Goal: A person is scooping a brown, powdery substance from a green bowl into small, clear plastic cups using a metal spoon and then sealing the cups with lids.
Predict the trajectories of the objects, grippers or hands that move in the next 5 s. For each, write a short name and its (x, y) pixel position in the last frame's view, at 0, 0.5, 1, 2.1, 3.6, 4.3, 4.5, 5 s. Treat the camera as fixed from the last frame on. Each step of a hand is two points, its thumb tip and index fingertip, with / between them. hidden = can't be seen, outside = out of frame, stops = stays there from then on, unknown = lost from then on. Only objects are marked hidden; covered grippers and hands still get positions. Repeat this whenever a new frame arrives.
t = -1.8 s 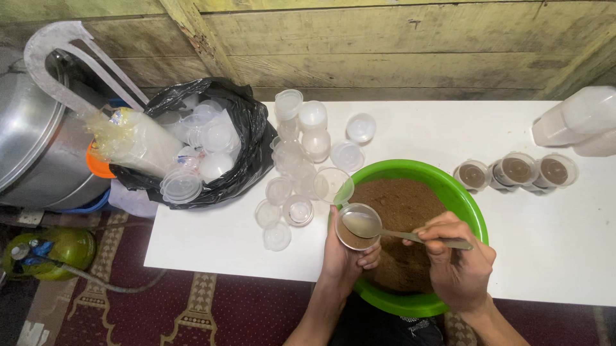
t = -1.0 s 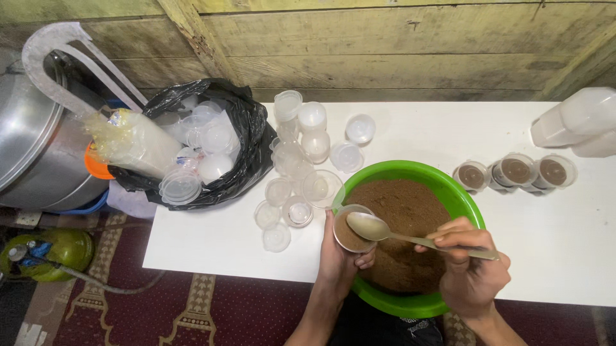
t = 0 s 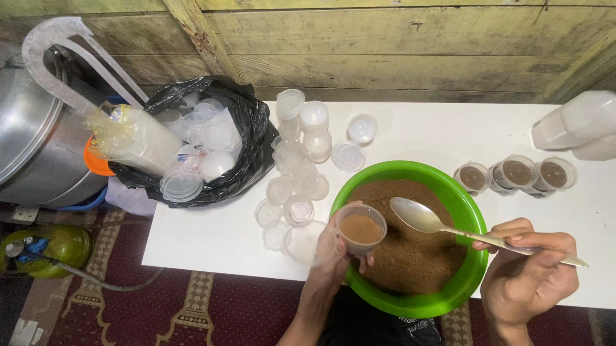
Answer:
clear plastic cup with hinged lid: (360, 229) (364, 236) (365, 236) (359, 235) (346, 226) (345, 225) (343, 225) (347, 232)
metal spoon: (481, 237) (431, 258) (418, 259) (403, 264) (392, 262) (381, 252) (384, 257) (454, 233)
left hand: (343, 241)/(359, 204) (372, 264)/(360, 213) (372, 267)/(356, 215) (372, 259)/(344, 214) (366, 239)/(341, 205) (356, 239)/(338, 206) (363, 234)/(336, 205) (368, 253)/(323, 198)
right hand: (555, 253)/(518, 245) (479, 282)/(456, 264) (458, 278)/(441, 265) (439, 293)/(424, 271) (416, 290)/(413, 268) (403, 275)/(401, 259) (411, 280)/(404, 262) (510, 251)/(490, 244)

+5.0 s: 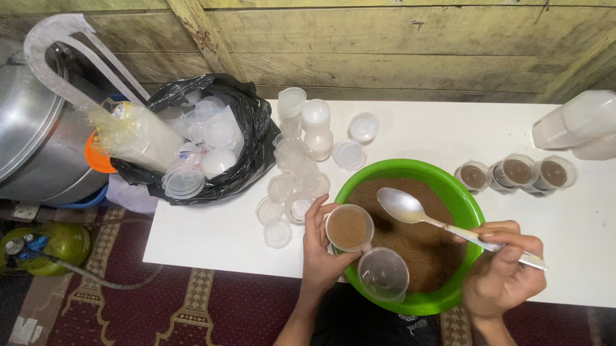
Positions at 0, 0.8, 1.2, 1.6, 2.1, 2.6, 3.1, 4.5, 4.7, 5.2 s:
clear plastic cup with hinged lid: (349, 229) (342, 244) (345, 244) (344, 239) (347, 237) (346, 239) (339, 220) (389, 235) (389, 232) (385, 235)
metal spoon: (457, 231) (402, 241) (386, 227) (387, 220) (395, 226) (399, 232) (495, 218) (435, 245) (437, 263) (453, 236)
left hand: (371, 250)/(326, 195) (318, 216)/(358, 229) (322, 214)/(362, 232) (324, 218)/(354, 223) (323, 212)/(361, 226) (321, 213)/(356, 221) (317, 203)/(357, 226) (368, 221)/(402, 243) (369, 217)/(403, 245) (362, 220)/(396, 244)
right hand: (513, 248)/(492, 242) (433, 239)/(420, 235) (408, 218)/(402, 223) (411, 207)/(399, 213) (421, 215)/(414, 222) (423, 224)/(416, 230) (567, 224)/(535, 225) (454, 261)/(455, 255) (470, 283)/(460, 278) (484, 260)/(479, 252)

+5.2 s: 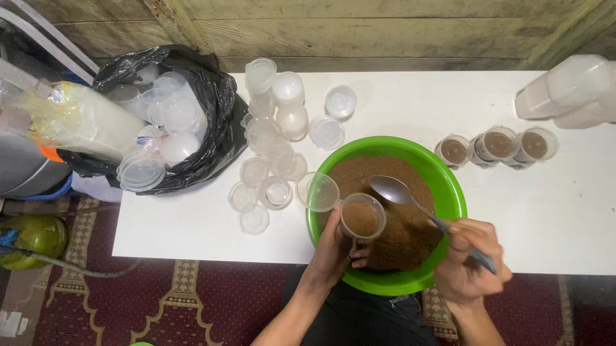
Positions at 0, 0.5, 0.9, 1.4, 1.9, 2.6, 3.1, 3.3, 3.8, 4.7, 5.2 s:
clear plastic cup with hinged lid: (362, 218) (363, 214) (363, 216) (355, 214) (358, 213) (353, 214) (353, 209) (345, 208) (337, 219) (318, 218) (317, 212)
metal spoon: (430, 217) (429, 246) (421, 246) (408, 250) (404, 247) (407, 253) (394, 242) (393, 240) (466, 219) (420, 224) (440, 211)
left hand: (339, 203)/(374, 226) (339, 208)/(362, 199) (336, 216)/(358, 194) (329, 220)/(350, 192) (340, 213)/(352, 194) (329, 225)/(341, 191) (330, 224)/(343, 191) (324, 222)/(332, 194) (310, 211)/(354, 218) (296, 223)/(330, 207) (292, 208)/(328, 201)
right hand: (460, 242)/(456, 232) (464, 268)/(456, 251) (452, 268)/(446, 254) (434, 273)/(435, 268) (427, 271)/(431, 256) (440, 266)/(432, 270) (421, 264)/(410, 250) (420, 266)/(411, 248) (517, 252)/(505, 239) (435, 216)/(417, 227) (455, 224)/(448, 213)

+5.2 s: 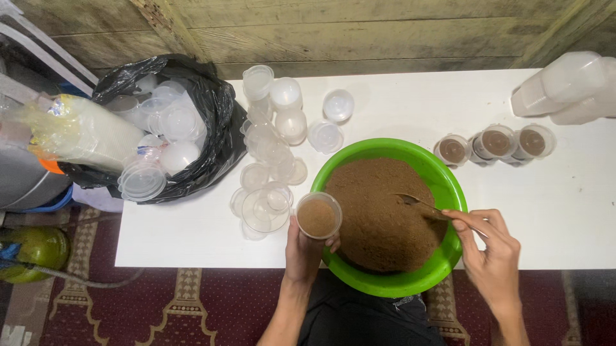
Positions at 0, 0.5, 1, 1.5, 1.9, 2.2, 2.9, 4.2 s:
metal spoon: (440, 211) (452, 234) (427, 223) (456, 233) (447, 230) (446, 210) (446, 254) (436, 199)
left hand: (293, 213)/(329, 205) (295, 214)/(326, 205) (295, 215)/(321, 205) (311, 205)/(324, 191) (311, 208)/(326, 194) (300, 209)/(321, 193) (295, 207)/(321, 194) (303, 205)/(321, 194)
right hand: (455, 224)/(448, 213) (462, 226)/(450, 235) (435, 236)/(430, 226) (462, 228)/(463, 232) (459, 219)/(439, 234) (469, 206)/(454, 207) (454, 243)/(451, 258) (450, 223)/(447, 203)

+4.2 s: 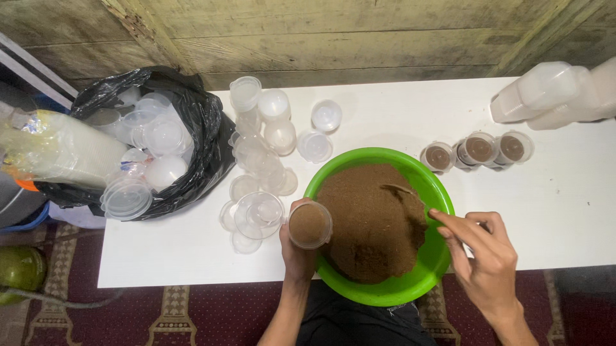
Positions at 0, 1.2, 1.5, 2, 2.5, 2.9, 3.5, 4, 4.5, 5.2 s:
metal spoon: (425, 208) (419, 222) (418, 218) (440, 239) (414, 234) (441, 223) (438, 232) (427, 219) (451, 232) (428, 237)
right hand: (440, 231)/(436, 212) (439, 230)/(424, 223) (425, 227)/(413, 211) (451, 234)/(433, 239) (421, 251)/(415, 231) (446, 235)/(441, 222) (453, 225)/(442, 222) (438, 239)/(436, 224) (469, 241)/(465, 231) (437, 231)/(429, 227)

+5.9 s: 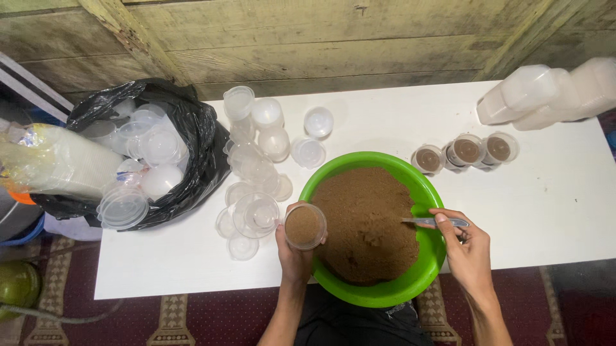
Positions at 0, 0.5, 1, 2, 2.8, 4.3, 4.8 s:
clear plastic cup with hinged lid: (305, 227) (304, 225) (306, 226) (305, 226) (302, 227) (302, 222) (325, 215)
metal spoon: (420, 221) (407, 220) (401, 227) (419, 227) (419, 220) (429, 212) (445, 211)
left hand: (282, 222)/(307, 208) (280, 221)/(305, 205) (283, 220)/(308, 206) (282, 221)/(308, 206) (277, 222)/(305, 205) (278, 216)/(312, 214) (304, 209)/(343, 216)
right hand: (438, 217)/(428, 214) (419, 227)/(409, 213) (408, 240)/(402, 226) (441, 221)/(430, 221) (443, 208)/(431, 211) (456, 203)/(447, 203) (479, 199)/(474, 194)

